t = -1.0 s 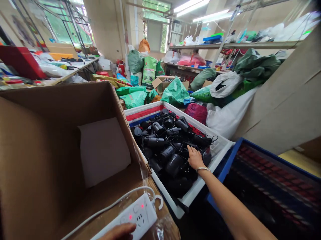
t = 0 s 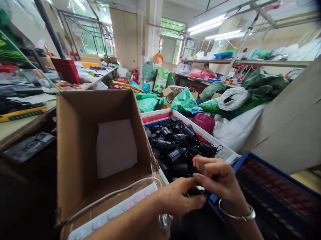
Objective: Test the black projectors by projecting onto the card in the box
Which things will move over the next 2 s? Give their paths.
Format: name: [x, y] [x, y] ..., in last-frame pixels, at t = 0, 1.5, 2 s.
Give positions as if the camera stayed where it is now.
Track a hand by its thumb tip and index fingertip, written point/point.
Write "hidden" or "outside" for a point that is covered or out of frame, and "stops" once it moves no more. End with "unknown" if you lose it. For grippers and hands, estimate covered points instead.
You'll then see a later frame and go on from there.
black projector with cord: [197, 197] [166, 229] [118, 203]
left hand: [204, 202]/[208, 197] outside/[148, 211] outside/[72, 209]
right hand: [196, 174]/[218, 186] [156, 190]/[157, 187] [155, 195]/[156, 195]

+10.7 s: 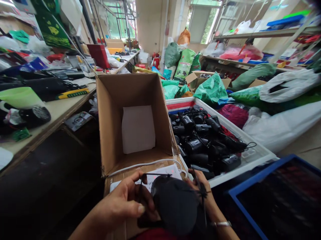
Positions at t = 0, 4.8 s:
black projector with cord: [174, 203] [165, 184]
left hand: [145, 211]/[148, 183] [161, 203]/[165, 181]

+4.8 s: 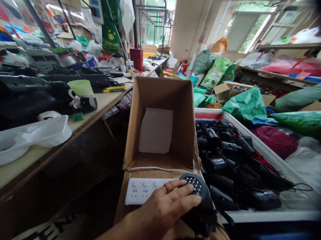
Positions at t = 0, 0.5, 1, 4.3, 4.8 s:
black projector with cord: [198, 202] [202, 206] [203, 201] [193, 194] [203, 198]
left hand: [191, 222]/[201, 200] [181, 202]/[191, 189] [183, 195]/[186, 179] [187, 177]/[195, 174] [196, 229]/[198, 215]

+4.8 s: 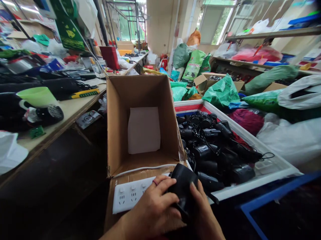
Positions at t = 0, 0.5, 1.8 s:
black projector with cord: [184, 189] [179, 182] [146, 161]
left hand: [179, 221]/[180, 206] [168, 187]/[165, 181] [130, 171]/[122, 160]

